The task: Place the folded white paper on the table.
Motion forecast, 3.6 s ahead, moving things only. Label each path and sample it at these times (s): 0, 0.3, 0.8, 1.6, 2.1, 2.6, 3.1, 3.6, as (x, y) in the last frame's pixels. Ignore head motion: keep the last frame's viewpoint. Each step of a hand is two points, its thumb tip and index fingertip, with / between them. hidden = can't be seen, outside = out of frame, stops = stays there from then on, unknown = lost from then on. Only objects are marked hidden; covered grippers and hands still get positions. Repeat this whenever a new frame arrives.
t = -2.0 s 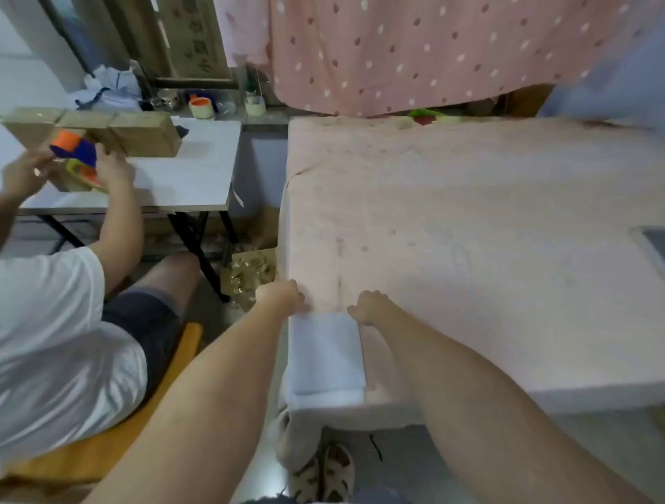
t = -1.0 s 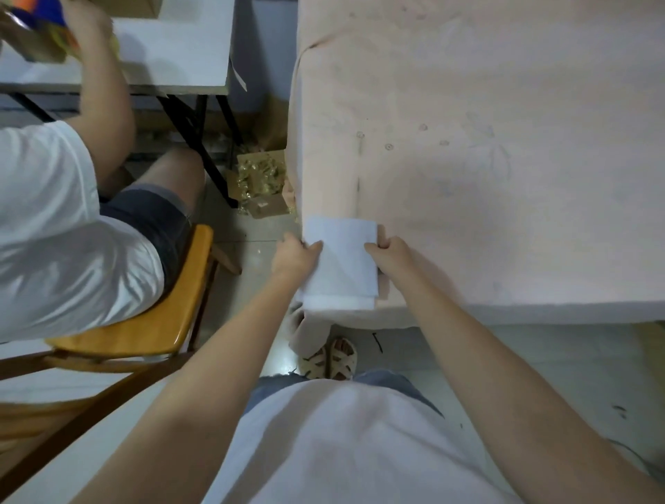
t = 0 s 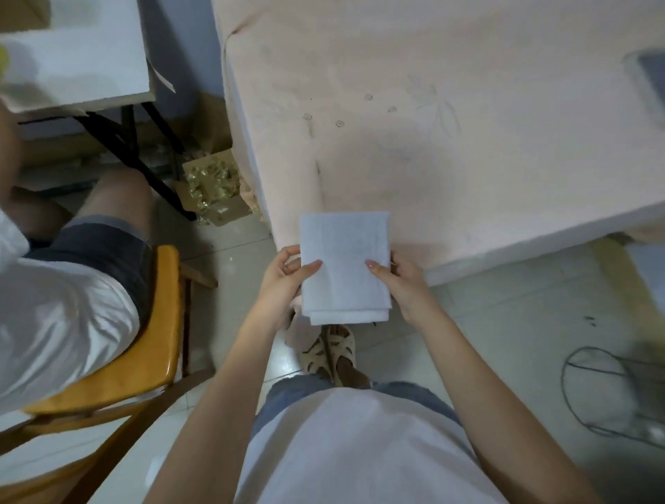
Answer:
folded white paper: (345, 266) (389, 277) (472, 285) (634, 299) outside outside outside outside
left hand: (320, 263)/(313, 250) (363, 267)/(356, 253) (456, 276)/(438, 249) (625, 289)/(620, 276) outside outside outside outside
right hand: (367, 261)/(368, 255) (414, 274)/(415, 272) (500, 285)/(496, 284) (645, 311)/(642, 307) outside outside outside outside

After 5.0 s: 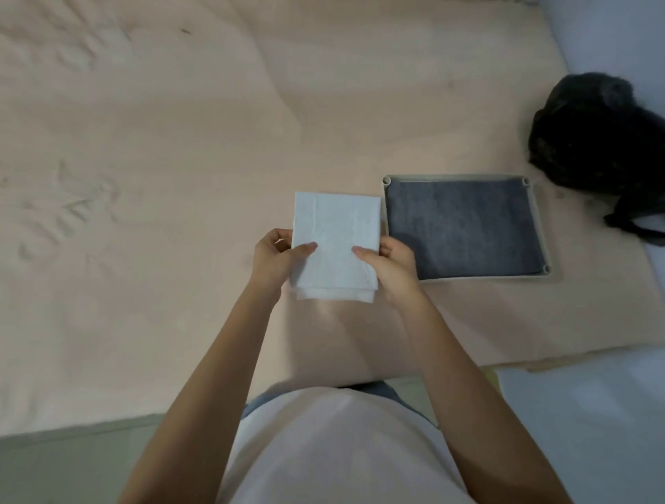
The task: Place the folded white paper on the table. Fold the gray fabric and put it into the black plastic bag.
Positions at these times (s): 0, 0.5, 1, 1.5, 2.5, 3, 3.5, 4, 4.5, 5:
folded white paper: (336, 245) (332, 229) stops
left hand: (314, 246)/(299, 241) (309, 222)/(294, 222) (311, 230)/(285, 223) (327, 212)/(318, 197) (324, 268)/(318, 244) (344, 268)/(341, 237) (406, 269)/(395, 239) (433, 258)/(406, 235) (424, 260)/(398, 238) (426, 263)/(400, 240)
right hand: (354, 254)/(361, 249) (349, 224)/(362, 221) (352, 225)/(373, 208) (332, 205)/(337, 192) (337, 262)/(349, 244) (389, 267)/(394, 252) (480, 262)/(486, 250) (527, 250)/(539, 225) (524, 250)/(527, 229) (516, 260)/(522, 237)

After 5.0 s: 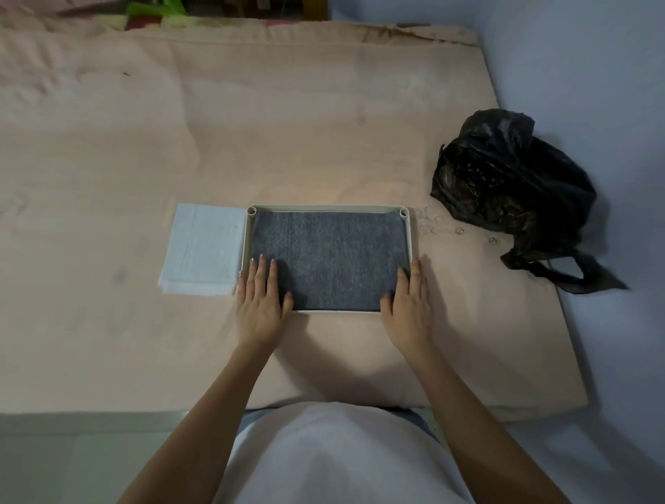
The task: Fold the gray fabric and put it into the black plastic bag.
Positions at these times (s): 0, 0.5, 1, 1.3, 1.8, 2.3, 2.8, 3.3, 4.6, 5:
gray fabric: (329, 260) (329, 260) (322, 254) (320, 252) (312, 256) (302, 261) (300, 262) (299, 262) (300, 260) (308, 259)
left hand: (285, 291)/(268, 267) (377, 245)/(371, 229) (406, 231)/(390, 215) (408, 229)/(385, 210) (385, 218)/(374, 219) (318, 226)/(314, 226) (307, 233)/(294, 224) (319, 244)/(312, 224) (315, 294)/(311, 254) (322, 297)/(322, 250)
right hand: (389, 296)/(402, 272) (397, 313)/(407, 313) (403, 304)/(410, 300) (391, 310)/(398, 306) (369, 305)/(379, 292) (314, 306)/(324, 291) (313, 296)/(319, 294) (328, 246)/(335, 225) (328, 295)/(334, 257) (336, 296)/(345, 260)

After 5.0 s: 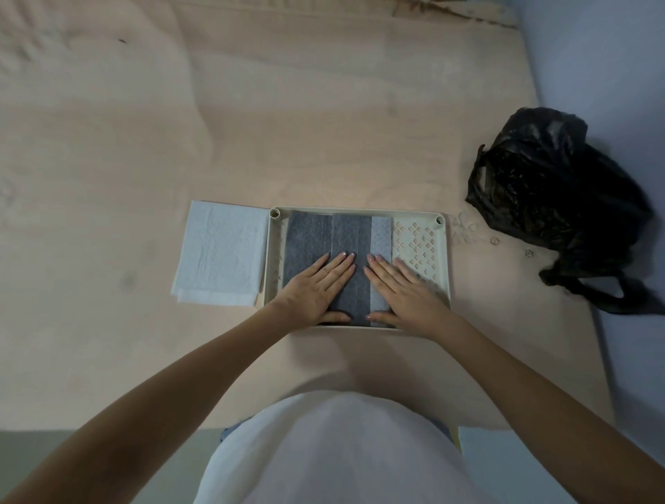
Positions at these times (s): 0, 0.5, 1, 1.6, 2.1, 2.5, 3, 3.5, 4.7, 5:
gray fabric: (338, 269) (344, 268) (344, 268) (346, 271) (348, 269) (362, 263) (374, 275) (375, 274) (356, 267) (356, 269)
left hand: (354, 312)/(352, 259) (359, 313)/(360, 261) (292, 231)/(286, 216) (299, 231)/(285, 217) (302, 231)/(298, 235) (338, 218)/(327, 222) (376, 224)/(370, 219) (393, 226)/(378, 224) (350, 277)/(340, 244) (356, 259)/(344, 228)
right hand: (366, 310)/(373, 268) (372, 311)/(373, 262) (300, 281)/(319, 275) (285, 294)/(310, 286) (302, 295)/(309, 289) (325, 285)/(340, 300) (380, 296)/(389, 314) (384, 297)/(395, 305) (355, 255)/(364, 224) (355, 255)/(363, 223)

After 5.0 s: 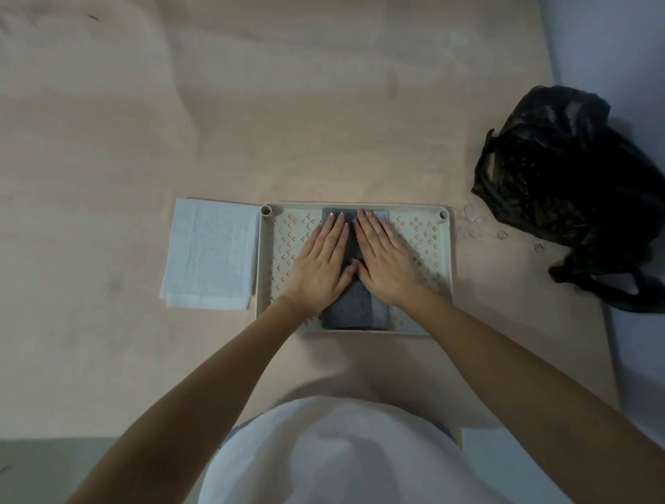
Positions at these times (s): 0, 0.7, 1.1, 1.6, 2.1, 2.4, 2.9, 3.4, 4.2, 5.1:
left hand: (354, 260)/(341, 226) (357, 252)/(340, 224) (354, 256)/(340, 226) (352, 304)/(342, 255) (349, 303)/(342, 255) (348, 323)/(356, 280) (329, 335)/(350, 312) (336, 318)/(349, 299) (328, 251)/(320, 242) (318, 233)/(320, 246)
right hand: (353, 255)/(362, 220) (356, 257)/(363, 223) (354, 302)/(365, 265) (355, 305)/(361, 261) (378, 325)/(360, 307) (379, 317)/(362, 303) (386, 333)/(366, 313) (377, 281)/(364, 280) (373, 244)/(375, 248) (380, 250)/(371, 244)

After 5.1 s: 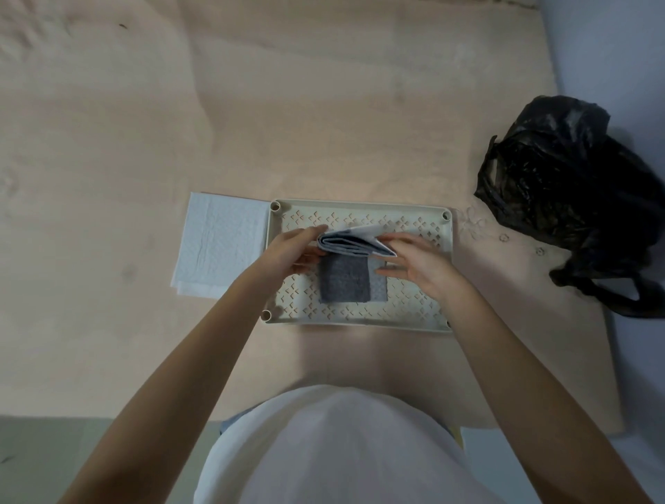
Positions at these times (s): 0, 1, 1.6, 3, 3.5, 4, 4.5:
gray fabric: (352, 264) (354, 276) (352, 245) (349, 246) (349, 245) (348, 248) (354, 261)
left hand: (324, 227)/(326, 241) (342, 292)/(341, 258) (338, 261)/(337, 226) (337, 246)/(333, 215) (346, 253)/(337, 219) (339, 253)/(310, 241) (339, 268)/(320, 253)
right hand: (383, 246)/(375, 241) (374, 284)/(367, 247) (359, 273)/(358, 241) (345, 250)/(353, 222) (353, 253)/(360, 219) (364, 246)/(374, 252) (371, 244)/(374, 247)

